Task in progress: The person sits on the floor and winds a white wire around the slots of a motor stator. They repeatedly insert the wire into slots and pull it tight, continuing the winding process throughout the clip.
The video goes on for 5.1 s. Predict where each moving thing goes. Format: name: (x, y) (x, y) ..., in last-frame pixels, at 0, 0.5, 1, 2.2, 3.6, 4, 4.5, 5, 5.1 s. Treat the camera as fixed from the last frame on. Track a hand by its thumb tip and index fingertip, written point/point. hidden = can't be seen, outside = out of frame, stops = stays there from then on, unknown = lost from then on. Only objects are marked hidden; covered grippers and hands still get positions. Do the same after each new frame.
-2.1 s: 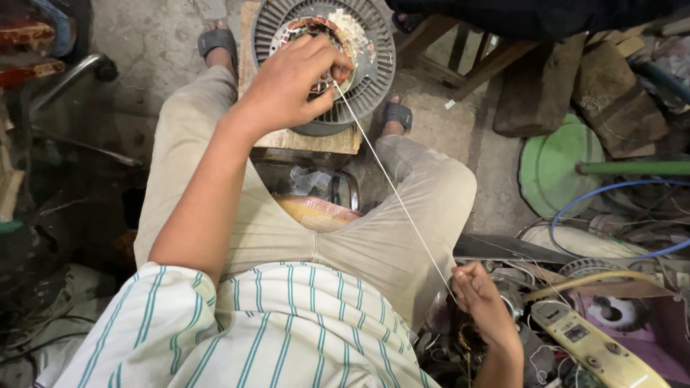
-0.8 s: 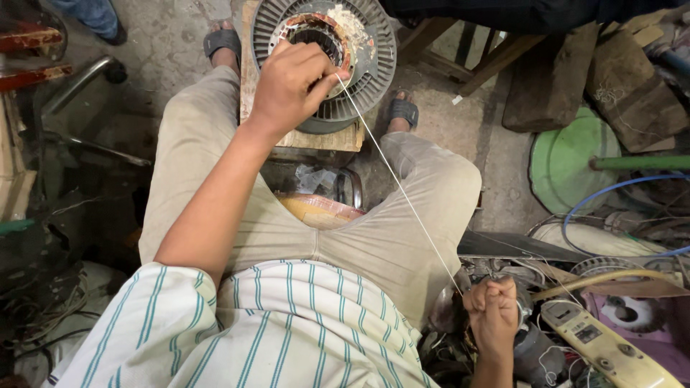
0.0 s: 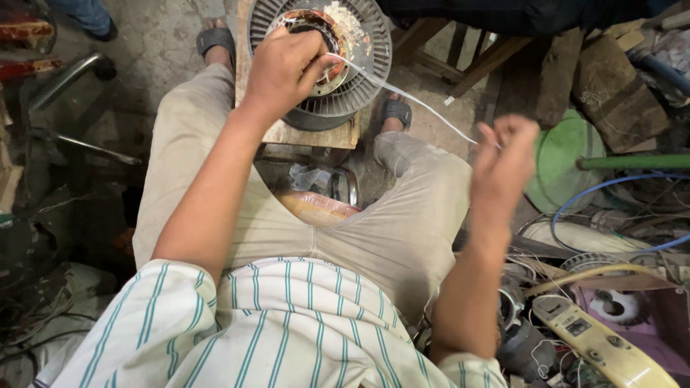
white lacing string: (401, 93) (357, 80) (349, 92) (361, 75) (360, 75) (358, 73) (358, 74) (354, 64) (353, 63)
motor stator with copper windings: (307, 52) (320, 50) stops
left hand: (336, 57)/(313, 60) (344, 67)/(318, 64) (346, 66)/(319, 69) (346, 52)/(326, 58) (344, 55)/(323, 61) (344, 57)/(324, 59) (343, 57)/(323, 59) (327, 54)/(312, 55) (324, 54)/(309, 57)
right hand: (482, 130)/(501, 128) (349, 119)/(349, 112) (354, 119)/(354, 111) (347, 114)/(346, 110) (348, 113)/(346, 109) (347, 111)/(346, 110) (350, 109)/(348, 107) (349, 103)/(351, 93) (346, 98)/(349, 88)

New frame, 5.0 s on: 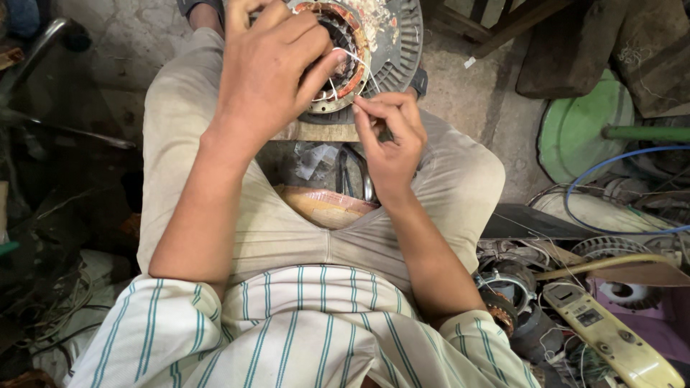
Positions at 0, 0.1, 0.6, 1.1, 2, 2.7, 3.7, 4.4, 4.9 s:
white lacing string: (364, 67) (364, 66) (357, 59) (357, 65) (380, 167) (391, 178) (398, 178) (364, 91) (358, 88)
left hand: (330, 58)/(310, 61) (327, 58)/(307, 62) (333, 49)/(319, 50) (338, 51)/(318, 58) (358, 68)/(339, 71) (347, 112)/(341, 93) (354, 87)/(333, 88) (352, 70)/(325, 77) (355, 73)/(328, 75)
right hand: (357, 109)/(360, 98) (354, 105)/(358, 95) (348, 98)/(360, 92) (343, 93)/(353, 71) (434, 222)/(426, 222) (443, 269)/(450, 265) (463, 283)/(464, 280) (366, 124)/(371, 114) (362, 120)/(357, 114)

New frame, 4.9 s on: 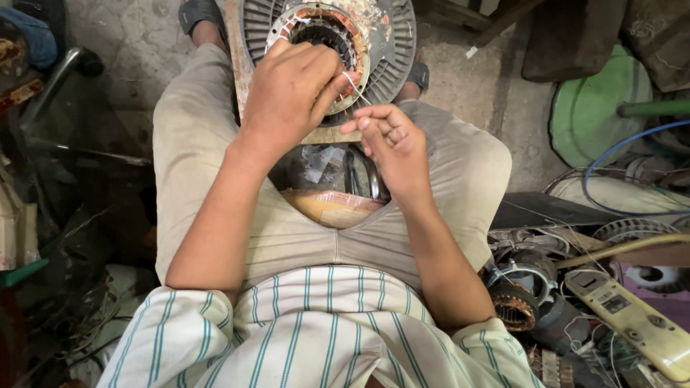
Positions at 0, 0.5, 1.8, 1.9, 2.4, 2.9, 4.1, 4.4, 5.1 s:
white lacing string: (356, 91) (355, 86) (354, 89) (354, 88) (354, 86) (353, 85) (347, 80) (346, 80) (350, 69)
left hand: (351, 77)/(325, 81) (350, 76)/(326, 81) (352, 77)/(325, 82) (351, 77)/(326, 82) (349, 79)/(326, 83) (350, 77)/(325, 83) (337, 67)/(320, 76) (333, 69)/(319, 73) (339, 64)/(325, 70)
right hand: (363, 122)/(358, 116) (356, 118)/(352, 111) (354, 118)/(354, 111) (353, 116)/(353, 108) (350, 116)/(352, 108) (348, 111)/(351, 103) (348, 109)/(359, 96) (346, 110)/(355, 101) (346, 99)/(355, 75)

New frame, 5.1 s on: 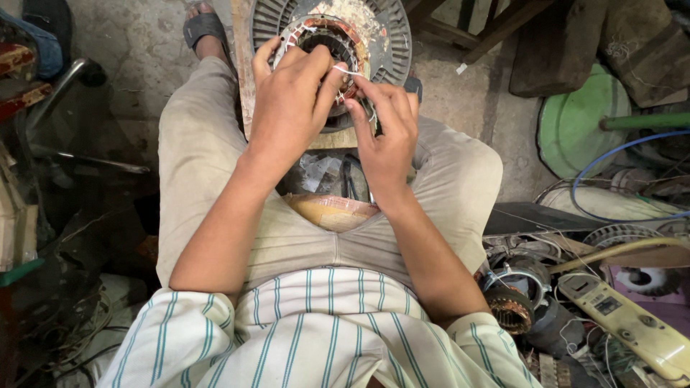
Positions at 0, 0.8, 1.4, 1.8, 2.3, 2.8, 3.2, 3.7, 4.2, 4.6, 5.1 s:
white lacing string: (351, 73) (368, 163) (376, 170) (365, 167) (367, 170) (369, 155) (410, 101) (359, 99) (351, 94) (353, 88) (353, 84)
left hand: (341, 69)/(328, 74) (340, 75)/(334, 77) (329, 105)/(337, 88) (343, 108)/(334, 91) (343, 99)/(332, 89) (338, 80)/(318, 88) (336, 68)/(317, 79) (338, 78)/(315, 87) (343, 78)/(321, 86) (345, 75)/(327, 85) (338, 68)/(325, 81)
right hand: (347, 102)/(356, 79) (434, 221)/(424, 228) (419, 263)/(415, 273) (396, 247)/(399, 258) (397, 241)/(399, 252) (406, 229)/(411, 230) (505, 134)/(523, 120) (363, 125)/(368, 121) (362, 125)/(361, 129) (358, 111)/(357, 117) (357, 117)/(373, 104)

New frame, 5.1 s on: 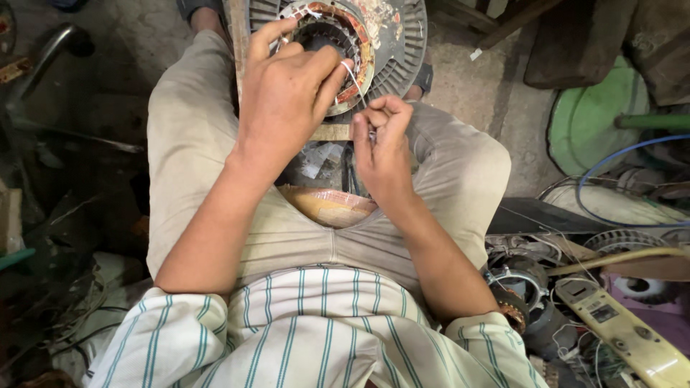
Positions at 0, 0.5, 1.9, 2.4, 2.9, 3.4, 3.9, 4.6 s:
white lacing string: (356, 82) (349, 63) (366, 146) (386, 160) (374, 129) (381, 155) (385, 164) (394, 134)
left hand: (340, 65)/(325, 78) (341, 55)/(333, 67) (344, 81)/(340, 80) (345, 112)/(338, 87) (347, 105)/(331, 89) (352, 109)/(333, 89) (351, 114)/(343, 86) (352, 82)/(331, 87)
right hand: (359, 116)/(376, 103) (350, 108)/(366, 99) (392, 212)/(390, 210) (423, 231)/(418, 255) (392, 165)/(396, 177) (417, 213)/(421, 237) (428, 235)/(431, 261) (452, 198)/(451, 196)

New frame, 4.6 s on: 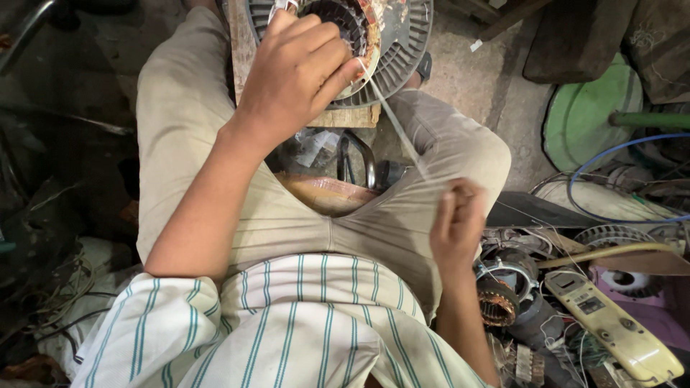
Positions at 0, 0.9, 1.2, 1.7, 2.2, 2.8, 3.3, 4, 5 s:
white lacing string: (395, 124) (374, 81) (373, 80) (370, 77) (362, 62) (356, 61) (356, 53) (363, 47) (367, 129)
left hand: (354, 68)/(332, 71) (348, 50)/(331, 59) (349, 51)/(331, 62) (348, 52)/(331, 61) (347, 60)/(329, 71) (331, 60)/(323, 62) (340, 54)/(323, 72) (340, 50)/(325, 68) (356, 107)/(346, 79)
right hand: (450, 192)/(449, 190) (368, 104)/(378, 104) (363, 108)/(376, 116) (356, 104)/(369, 115) (353, 101)/(360, 89) (352, 100)/(364, 89) (359, 89)/(366, 78) (410, 93)/(403, 99) (388, 189)/(389, 212)

